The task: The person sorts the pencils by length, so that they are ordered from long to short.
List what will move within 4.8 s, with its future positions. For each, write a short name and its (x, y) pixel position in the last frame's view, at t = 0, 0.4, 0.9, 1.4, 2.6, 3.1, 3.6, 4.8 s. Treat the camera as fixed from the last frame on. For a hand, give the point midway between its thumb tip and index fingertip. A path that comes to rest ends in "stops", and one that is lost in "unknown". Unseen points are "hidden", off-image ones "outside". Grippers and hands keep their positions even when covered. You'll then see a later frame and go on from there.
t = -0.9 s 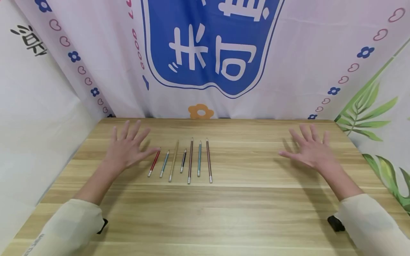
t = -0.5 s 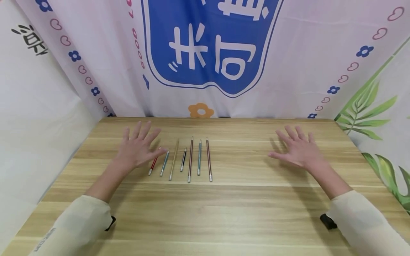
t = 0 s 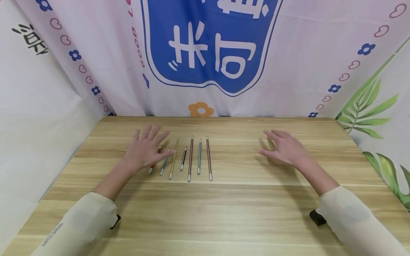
long dark red striped pencil: (209, 159) (209, 159) (209, 159) (209, 159) (209, 159) (209, 158) (214, 157) (221, 156)
right hand: (256, 141) (245, 139) (235, 139) (224, 144) (203, 149) (201, 149) (205, 151) (212, 149)

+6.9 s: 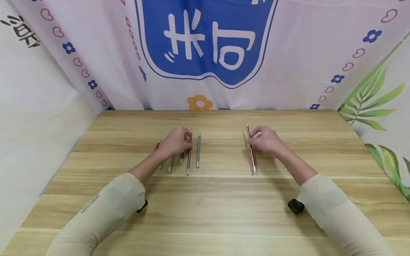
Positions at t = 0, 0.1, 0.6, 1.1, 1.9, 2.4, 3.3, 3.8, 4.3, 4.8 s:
long dark red striped pencil: (251, 148) (253, 148) (262, 147) (267, 147) (269, 148) (275, 148) (284, 148) (286, 149) (290, 147) (295, 149)
long dark red striped pencil: (190, 152) (190, 152) (190, 152) (190, 152) (190, 151) (191, 150) (197, 147) (202, 148) (206, 148) (213, 149)
left hand: (187, 142) (187, 143) (188, 145) (188, 146) (187, 141) (188, 139) (197, 135) (200, 136) (205, 137) (212, 138)
right hand: (243, 140) (244, 140) (254, 139) (259, 139) (260, 140) (265, 140) (274, 140) (276, 140) (281, 140) (286, 142)

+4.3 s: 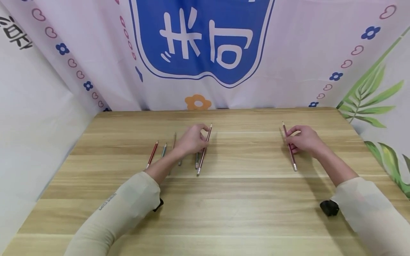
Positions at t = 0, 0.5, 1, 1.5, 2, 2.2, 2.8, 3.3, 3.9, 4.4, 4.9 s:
long dark red striped pencil: (205, 149) (212, 149) (218, 150) (224, 150) (235, 151) (240, 151) (247, 151) (258, 151) (264, 151) stops
left hand: (203, 138) (211, 139) (217, 139) (223, 140) (232, 143) (237, 144) (245, 143) (253, 143) (259, 143) stops
right hand: (280, 139) (285, 141) (287, 142) stops

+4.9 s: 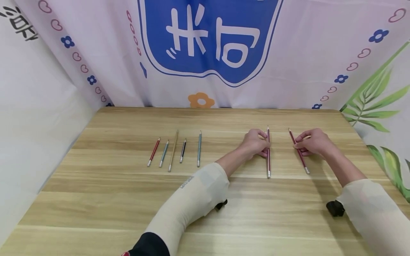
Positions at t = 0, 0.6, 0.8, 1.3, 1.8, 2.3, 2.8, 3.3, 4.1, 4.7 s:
long dark red striped pencil: (268, 151) (275, 150) (276, 150) (279, 150) (280, 150) (282, 150) (284, 150) stops
left hand: (264, 142) (269, 142) (271, 141) (272, 141) (272, 140) (274, 141) (278, 143) (277, 144) unknown

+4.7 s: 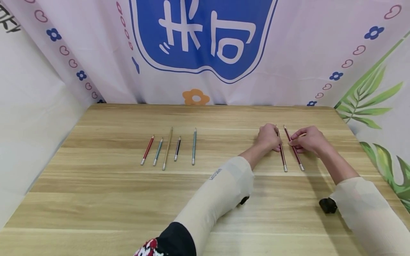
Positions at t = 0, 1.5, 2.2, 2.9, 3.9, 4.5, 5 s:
left hand: (273, 137) (262, 135) (255, 138) (238, 135) (215, 134) (208, 135) (200, 133)
right hand: (283, 142) (283, 141) (284, 141) (283, 139) (259, 140) (247, 140) (242, 141)

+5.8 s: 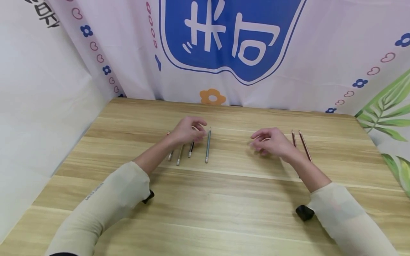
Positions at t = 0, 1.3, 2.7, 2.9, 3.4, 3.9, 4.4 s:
left hand: (201, 130) (181, 134) stops
right hand: (245, 142) (238, 142) (237, 140) (234, 141) (228, 142) (221, 143) (213, 142)

